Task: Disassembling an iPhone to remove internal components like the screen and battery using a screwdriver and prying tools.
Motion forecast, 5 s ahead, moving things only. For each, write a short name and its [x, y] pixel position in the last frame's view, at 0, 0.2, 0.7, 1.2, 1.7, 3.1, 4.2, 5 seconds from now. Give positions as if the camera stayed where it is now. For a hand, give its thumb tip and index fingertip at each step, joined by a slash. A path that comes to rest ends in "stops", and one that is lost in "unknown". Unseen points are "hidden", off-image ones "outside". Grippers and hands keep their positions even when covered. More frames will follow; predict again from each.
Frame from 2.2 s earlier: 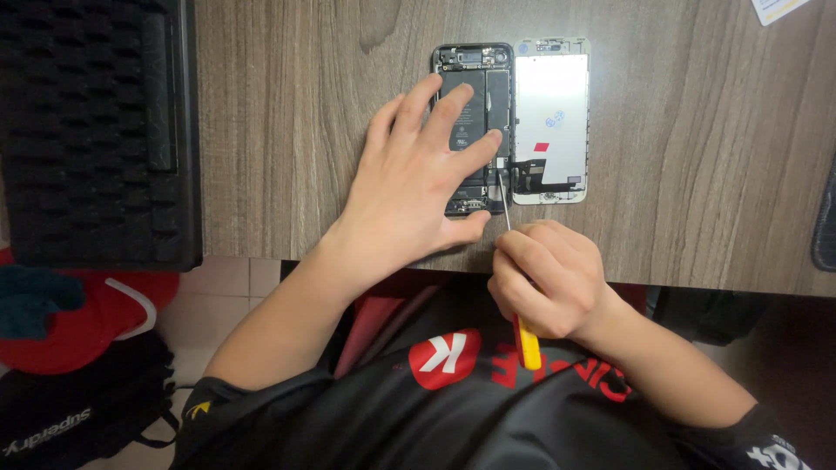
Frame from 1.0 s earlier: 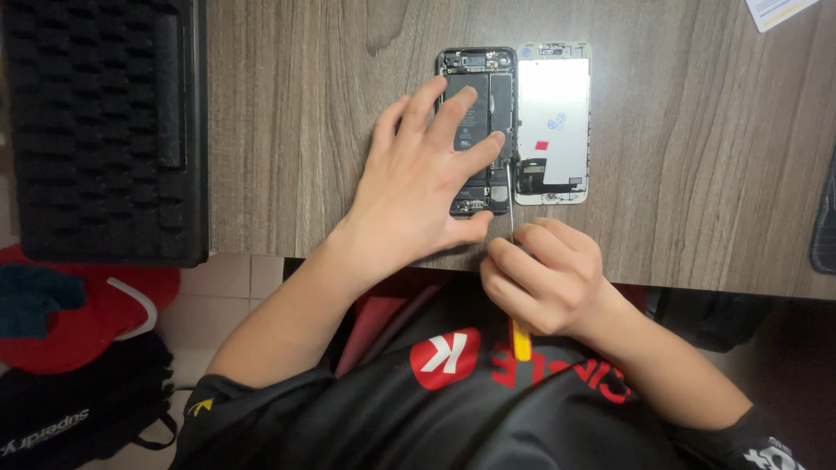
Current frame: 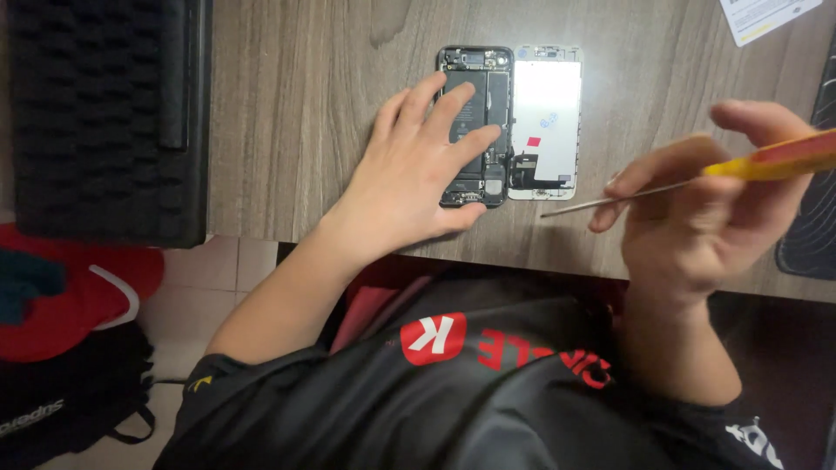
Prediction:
yellow and red screwdriver: [712, 174] [695, 110] [618, 129] [593, 193] [583, 193] [543, 255] [568, 249] [611, 175]
right hand: [719, 186]/[728, 128] [673, 101]/[723, 53] [669, 112]/[647, 99] [609, 195]/[617, 189] [589, 198]/[595, 196] [542, 259]/[542, 269] [564, 249]/[558, 255] [626, 162]/[622, 172]

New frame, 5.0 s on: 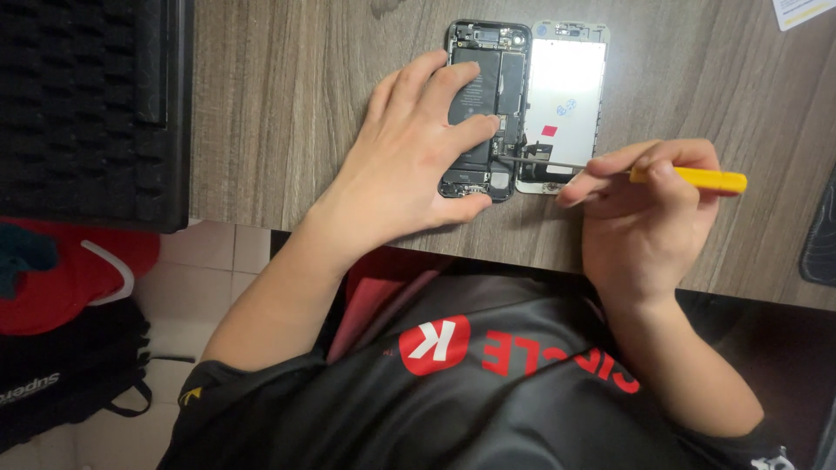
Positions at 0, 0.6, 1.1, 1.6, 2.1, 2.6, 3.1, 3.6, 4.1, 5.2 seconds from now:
yellow and red screwdriver: [632, 174] [627, 163] [628, 164] [632, 165] [632, 168] [628, 166] [640, 176] [625, 209] [626, 209] [621, 236]
right hand: [651, 161]/[645, 171] [654, 147]/[647, 157] [655, 148]/[650, 156] [661, 151]/[655, 158] [658, 155]/[650, 166] [653, 153]/[648, 166] [659, 166]/[659, 175] [630, 208]/[632, 206] [633, 208]/[633, 206] [629, 234]/[609, 232]

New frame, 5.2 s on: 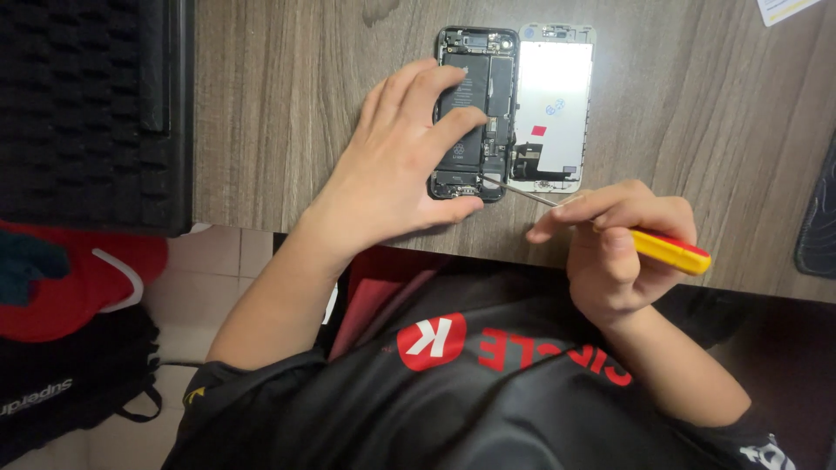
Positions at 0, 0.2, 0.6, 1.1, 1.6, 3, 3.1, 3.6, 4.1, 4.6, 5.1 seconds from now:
yellow and red screwdriver: [607, 228] [641, 243] [835, 65] outside outside [526, 89] [519, 93] [480, 95] [483, 93] [480, 97] [541, 70]
white plastic card with barcode: [786, 9] [786, 9] [786, 9] outside [680, 25] [524, 162] [520, 165] [525, 200] [522, 200] [519, 204] [530, 143]
left hand: [475, 205]/[475, 124] [475, 202]/[468, 124] [474, 200]/[467, 129] [472, 200]/[464, 134] [469, 204]/[459, 133] [477, 204]/[464, 122] [475, 204]/[465, 123] [478, 203]/[473, 123] [477, 204]/[469, 123] stops
right hand: [614, 227]/[596, 225] [629, 236]/[612, 233] outside [760, 25]/outside outside [542, 105]/[536, 111] [527, 107]/[533, 110] [505, 113]/[516, 118] [508, 112]/[514, 117] [507, 113]/[514, 123] [529, 96]/[504, 94]

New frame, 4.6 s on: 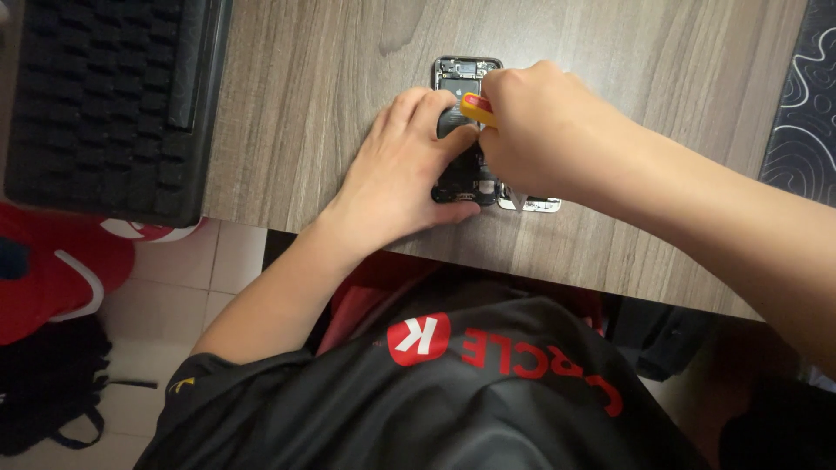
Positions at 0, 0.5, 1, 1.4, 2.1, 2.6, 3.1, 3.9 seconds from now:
yellow and red screwdriver: [482, 112] [533, 95] [550, 101] [553, 110] [558, 101] [525, 47] [488, 70] [537, 73]
white plastic card with barcode: [517, 197] [530, 148] [539, 147] [537, 152] [540, 145] [512, 106] [509, 143] [526, 128]
left hand: [469, 210]/[467, 137] [473, 209]/[466, 135] [472, 210]/[469, 134] [472, 209]/[468, 126] [472, 209]/[470, 120] [471, 209]/[465, 128] [472, 209]/[464, 123] [477, 191]/[461, 122]
right hand: [506, 127]/[509, 137] [523, 115]/[500, 114] [524, 124]/[506, 104] [526, 131]/[512, 103] [539, 122]/[516, 99] [533, 68]/[555, 74] [517, 88]/[525, 103] [525, 90]/[541, 91]

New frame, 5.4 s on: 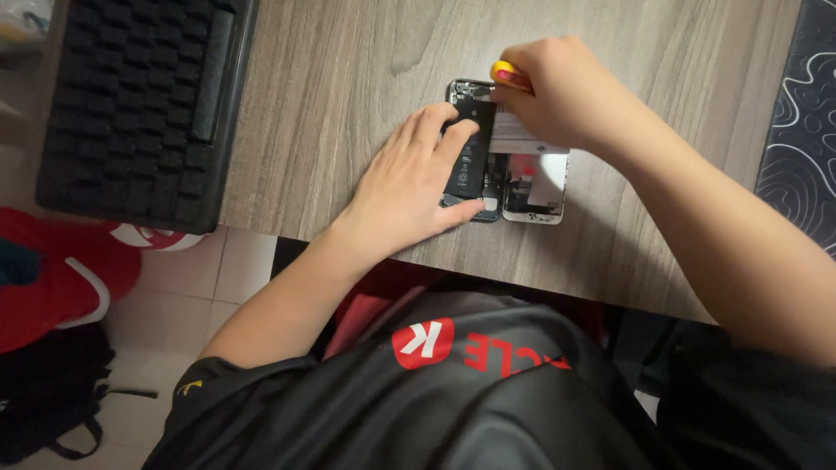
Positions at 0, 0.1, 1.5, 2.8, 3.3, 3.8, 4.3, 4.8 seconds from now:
yellow and red screwdriver: [515, 78] [519, 79] [729, 45] [761, 128] [652, 120] [649, 80] outside [621, 19]
white plastic card with barcode: [525, 132] [526, 136] [700, 99] [708, 130] stops
black phone battery: [470, 149] [472, 150] [497, 129] [684, 170] [617, 174] [621, 210] stops
left hand: [479, 206]/[469, 130] [480, 206]/[469, 129] [449, 126]/[440, 125] [466, 172]/[471, 161] [470, 182]/[469, 158] [471, 183]/[466, 162] [485, 91]/[480, 63] [493, 78]/[483, 68]
right hand: [498, 90]/[534, 98] [507, 91]/[538, 102] [720, 64]/[719, 54] [713, 138]/[710, 140] [631, 133]/[651, 151] [628, 87]/[654, 110] outside outside

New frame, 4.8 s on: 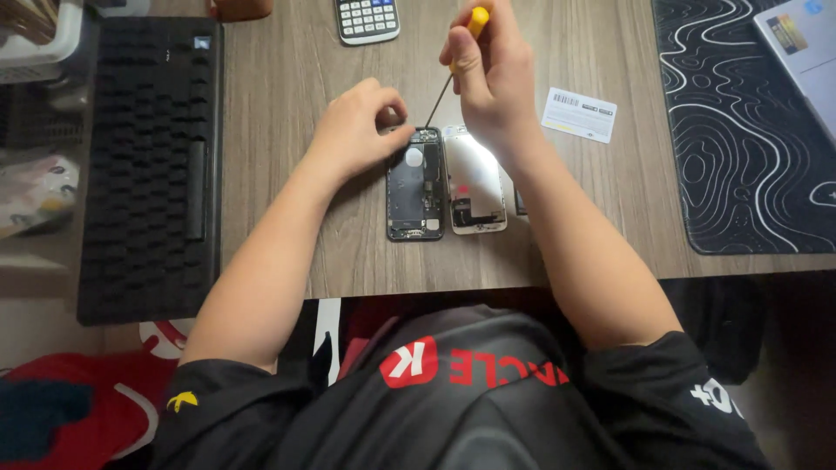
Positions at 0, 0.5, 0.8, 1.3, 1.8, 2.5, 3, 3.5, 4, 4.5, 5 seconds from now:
yellow and red screwdriver: [455, 67] [451, 71] [448, 73] [448, 74] [447, 74] [431, 102] [441, 89] [434, 90] stops
left hand: [411, 129]/[401, 124] [415, 145]/[407, 131] stops
right hand: [456, 28]/[455, 37] [446, 39]/[450, 44] [443, 41]/[446, 46] [444, 40]/[447, 47] [441, 42]/[446, 47] [436, 60]/[414, 40] [435, 63]/[428, 48] [435, 62]/[414, 46] [436, 59]/[422, 55] [442, 63]/[423, 56] [436, 62]/[412, 46]

